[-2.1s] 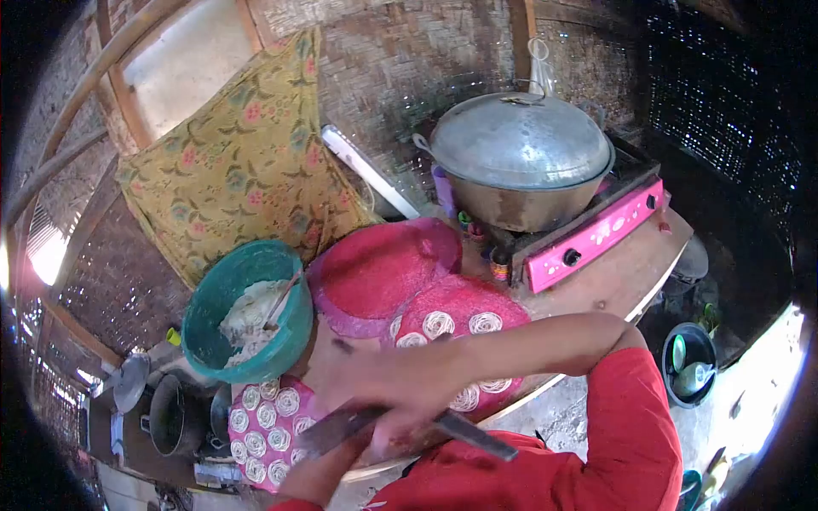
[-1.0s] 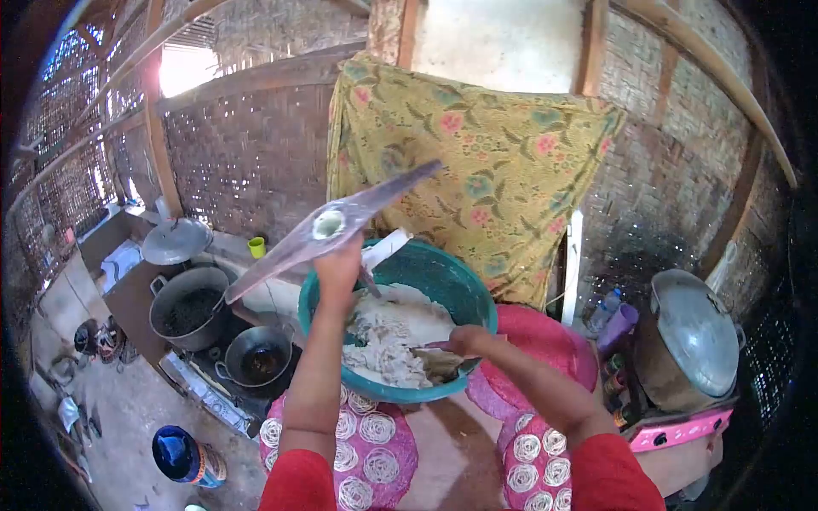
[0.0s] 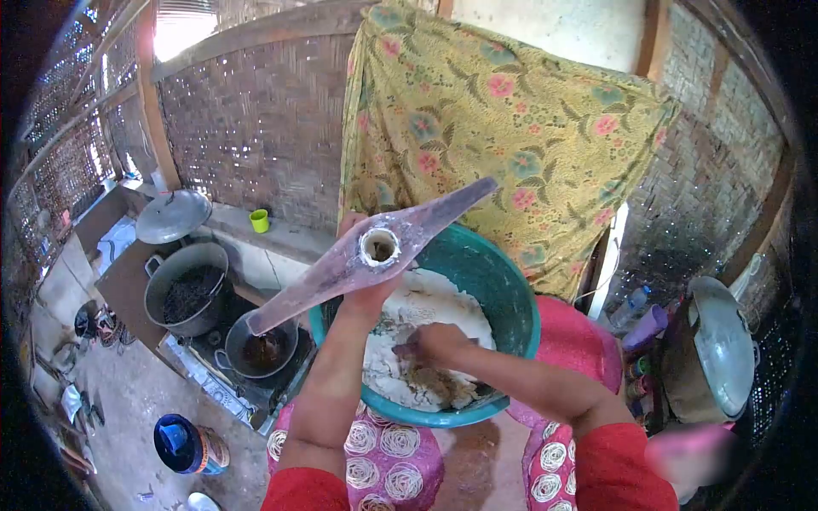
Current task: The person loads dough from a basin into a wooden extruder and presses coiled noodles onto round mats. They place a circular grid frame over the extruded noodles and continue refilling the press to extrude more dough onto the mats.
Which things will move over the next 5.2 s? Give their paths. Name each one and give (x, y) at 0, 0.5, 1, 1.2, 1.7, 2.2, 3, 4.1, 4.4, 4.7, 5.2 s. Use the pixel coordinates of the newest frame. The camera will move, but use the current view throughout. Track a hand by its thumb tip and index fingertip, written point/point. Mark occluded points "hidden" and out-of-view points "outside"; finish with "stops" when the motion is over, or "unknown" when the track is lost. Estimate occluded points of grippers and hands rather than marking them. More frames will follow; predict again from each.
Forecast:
wooden extruder handle with brass barrel: (378, 247) (452, 273) (503, 266) (478, 259) (481, 256) (397, 222) (531, 436) (695, 440) (660, 425) (636, 428) (649, 422)
wooden plunger handle with white piston: hidden hidden (455, 329) (452, 322) (443, 302) (433, 279) (645, 448) (722, 423) (676, 412) (646, 414) (659, 408)
long reddish dough spoon: (470, 342) (549, 306) (606, 298) (530, 273) (504, 300) (485, 318) (492, 319) stops
left hand: (411, 244)/(398, 240) (461, 278)/(451, 261) (526, 281)/(524, 253) (501, 267)/(491, 246) (505, 254)/(490, 236) (425, 214)/(403, 204) (528, 474)/(532, 445) (713, 428)/(721, 404) (647, 345)/(663, 354) (606, 358)/(620, 366) (621, 349)/(634, 358)
right hand: (402, 351)/(424, 347) (593, 328)/(576, 318) (572, 313)/(577, 298) (592, 317)/(592, 296) (575, 286)/(570, 271) (531, 334)/(531, 318) (649, 470)/(612, 457) (722, 448)/(680, 473) (691, 422)/(663, 452) (665, 422)/(647, 448) (678, 419)/(664, 450)

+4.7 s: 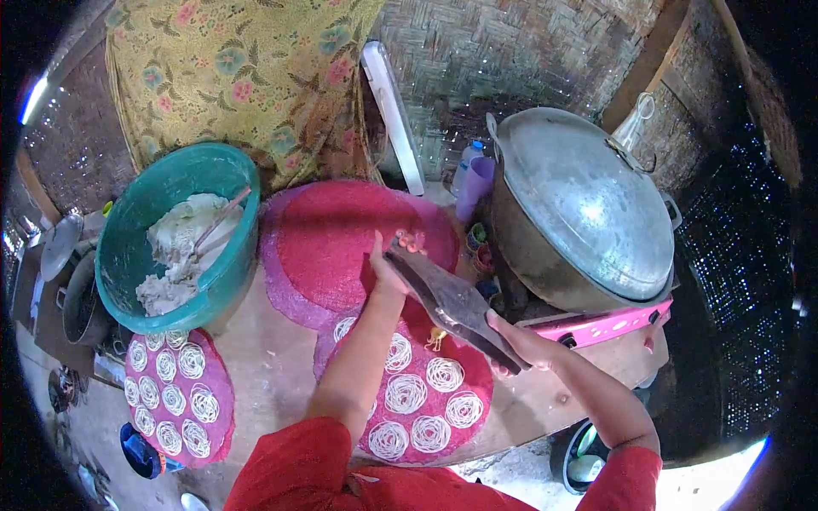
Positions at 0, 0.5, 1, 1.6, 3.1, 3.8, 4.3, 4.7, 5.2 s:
wooden extruder handle with brass barrel: (445, 322) (452, 313) (461, 323) (467, 310) (437, 306) (394, 291) (393, 296) (421, 285) (415, 278)
wooden plunger handle with white piston: (458, 300) (467, 291) (475, 303) (494, 303) (466, 294) (407, 271) (406, 278) (437, 267) (439, 269)
left hand: (373, 229)/(397, 236) (379, 213)/(402, 222) (395, 221)/(421, 232) (448, 302)/(455, 316) (334, 196)/(393, 191) (309, 205)/(332, 216) (310, 206)/(332, 218) (352, 205)/(381, 209) (416, 281)/(422, 281)
right hand: (492, 313)/(480, 352) (505, 309)/(503, 358) (511, 324)/(506, 366) (525, 332)/(512, 368) (511, 323)/(491, 357) (444, 280)/(449, 328) (445, 284)/(451, 333) (477, 284)/(480, 329) (477, 290)/(470, 326)

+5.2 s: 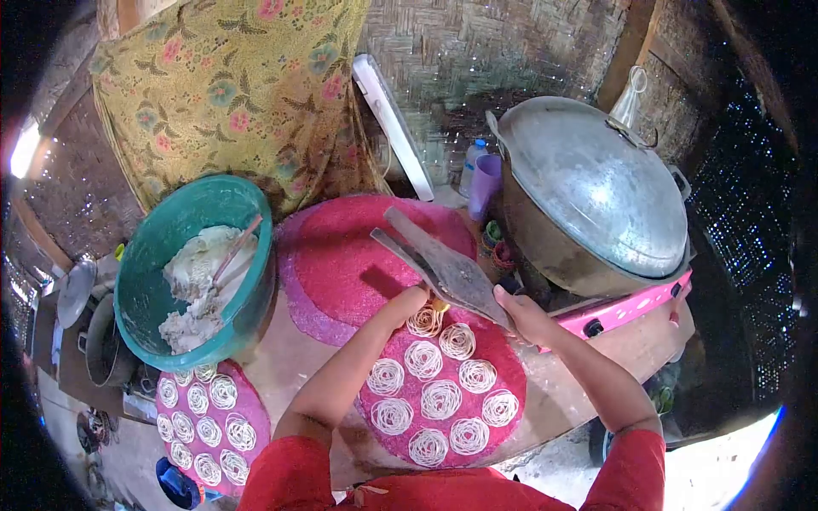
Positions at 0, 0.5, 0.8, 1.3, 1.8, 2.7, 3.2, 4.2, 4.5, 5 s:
wooden extruder handle with brass barrel: (437, 285) (447, 269) (465, 288) (505, 336) (510, 327) (523, 320) (520, 316) (523, 309) (534, 313) (546, 339)
wooden plunger handle with white piston: (460, 273) (472, 262) (495, 279) (516, 322) (522, 309) (543, 306) (541, 306) (552, 310) (563, 317) (575, 352)
left hand: (438, 288)/(444, 286) (422, 300)/(421, 298) (412, 274)/(415, 243) (429, 252)/(456, 266) (433, 241)/(457, 256) (489, 269)/(497, 280) (504, 307)/(516, 315) (496, 338)/(493, 325) (493, 365)/(487, 330) (422, 355)/(415, 347)
right hand: (500, 289)/(497, 325) (513, 284)/(502, 316) (541, 298)/(523, 332) (550, 321)/(543, 362) (559, 315)/(563, 359) (578, 325)/(574, 363) (576, 324)/(571, 361) (587, 336)/(578, 369) (596, 348)/(585, 381) (602, 390)/(583, 413)

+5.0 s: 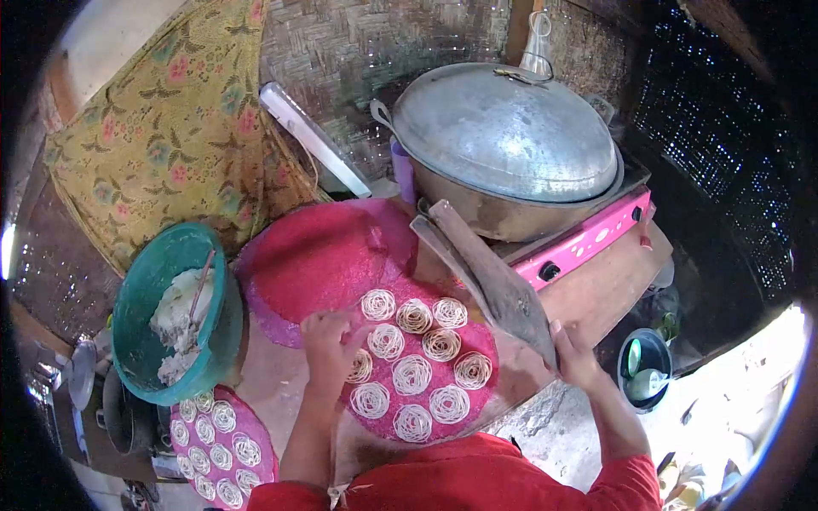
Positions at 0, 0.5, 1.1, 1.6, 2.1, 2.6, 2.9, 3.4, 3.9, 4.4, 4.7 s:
wooden extruder handle with brass barrel: (476, 289) (339, 424) (368, 252) (383, 242) stops
wooden plunger handle with white piston: (507, 294) (359, 412) (357, 260) (376, 250) stops
round black woven grid frame: hidden hidden hidden hidden (510, 376) (510, 376) (513, 380) (519, 380) (537, 406) (608, 437) (586, 454)
empty round pink mesh mat: hidden hidden hidden hidden (521, 373) (521, 373) (525, 377) (534, 385) (542, 393) (631, 422) (623, 410)
left hand: (364, 332)/(356, 325) (372, 454)/(357, 427) (346, 472)/(345, 461) (355, 441)/(349, 425) (585, 383)/(602, 368) (578, 365)/(589, 360) (575, 365)/(587, 360) (574, 365)/(585, 360) (585, 363)/(595, 359) (601, 403)/(603, 380) (570, 469)/(570, 455)
right hand: (552, 326)/(545, 355) (402, 454)/(406, 444) (389, 285)/(397, 268) (483, 443)/(489, 435) (560, 439)/(557, 439) (521, 375)/(521, 374) (512, 359)/(509, 354) (531, 360)/(530, 358) (571, 400)/(566, 395) (663, 443)/(659, 438) (667, 431)/(661, 428)

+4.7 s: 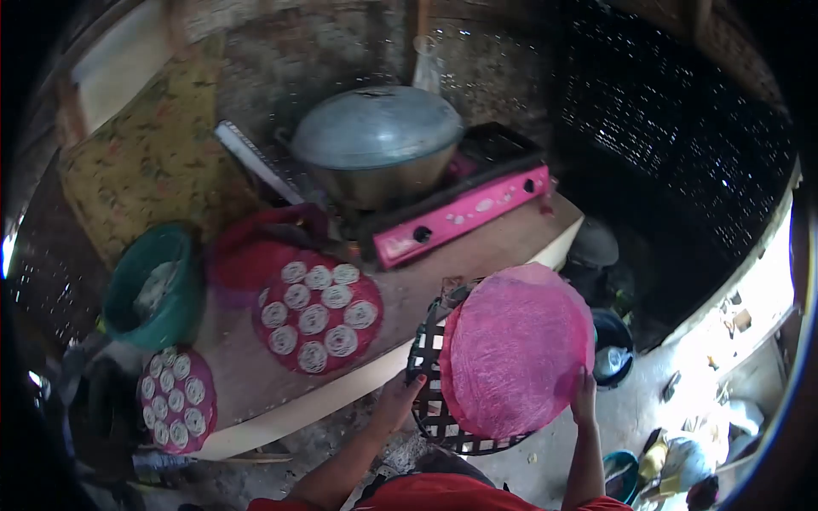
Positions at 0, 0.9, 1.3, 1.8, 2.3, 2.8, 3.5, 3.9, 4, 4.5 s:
round pink mat with noodle coils: (316, 313) (316, 313) (316, 313) (310, 316) (306, 306) (269, 366) (270, 381) stops
round black woven grid frame: (460, 381) (193, 420) (191, 427) (205, 447) (237, 415) (252, 409) (267, 384) stops
empty round pink mesh mat: (518, 351) (487, 288) (447, 282) stops
left hand: (422, 378)/(428, 369) (151, 471)/(159, 465) (152, 475)/(159, 471) (169, 487)/(177, 484) (207, 454)/(217, 447) (231, 425)/(241, 417) (224, 421)/(235, 409) stops
right hand: (578, 371)/(573, 371) (501, 325)/(507, 326) (466, 303)/(486, 303) (275, 372)/(279, 360) (274, 339)/(277, 337) (229, 402)/(231, 399) (268, 374)/(270, 366) (337, 347)/(341, 345) (332, 343)/(336, 340) (323, 340)/(329, 339)

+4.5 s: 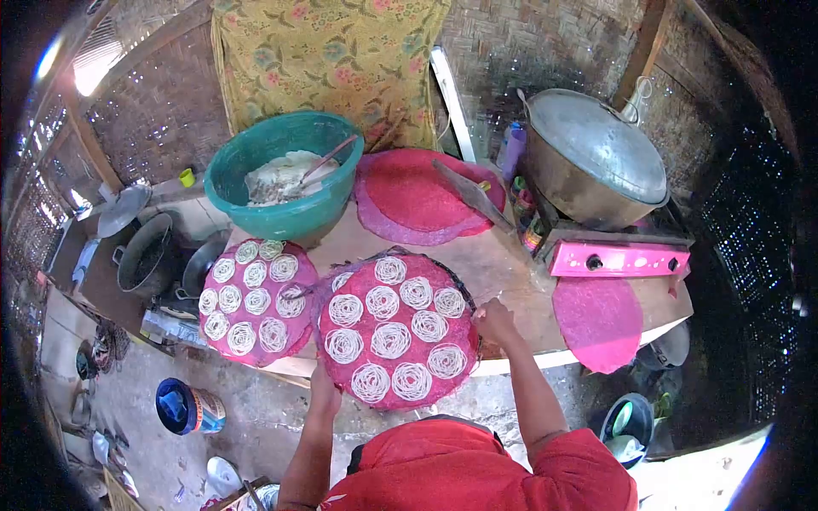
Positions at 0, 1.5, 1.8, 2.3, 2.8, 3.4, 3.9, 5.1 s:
small greenish translucent cup: hidden (506, 218) (372, 332) (335, 266) (331, 276) stops
small reddish translucent cup: hidden hidden (370, 346) (324, 380) (313, 342) (445, 257) (447, 269) (465, 279)
small pinkish translucent cup: hidden hidden (372, 356) (329, 386) (323, 373) (312, 362) (335, 351) (351, 360)
left hand: (319, 352)/(336, 343) (347, 335)/(329, 316) (358, 337)/(367, 325) (299, 380)/(324, 366) (293, 364)/(322, 358) (293, 353)/(304, 355) (320, 346)/(319, 346) (337, 381)/(332, 376)
right hand: (475, 317)/(480, 318) (500, 235)/(501, 232) (392, 348)/(380, 337) (344, 260)/(342, 260) (309, 340)/(303, 337) (460, 247)/(463, 249) (467, 257)/(470, 249) (611, 399)/(609, 398)

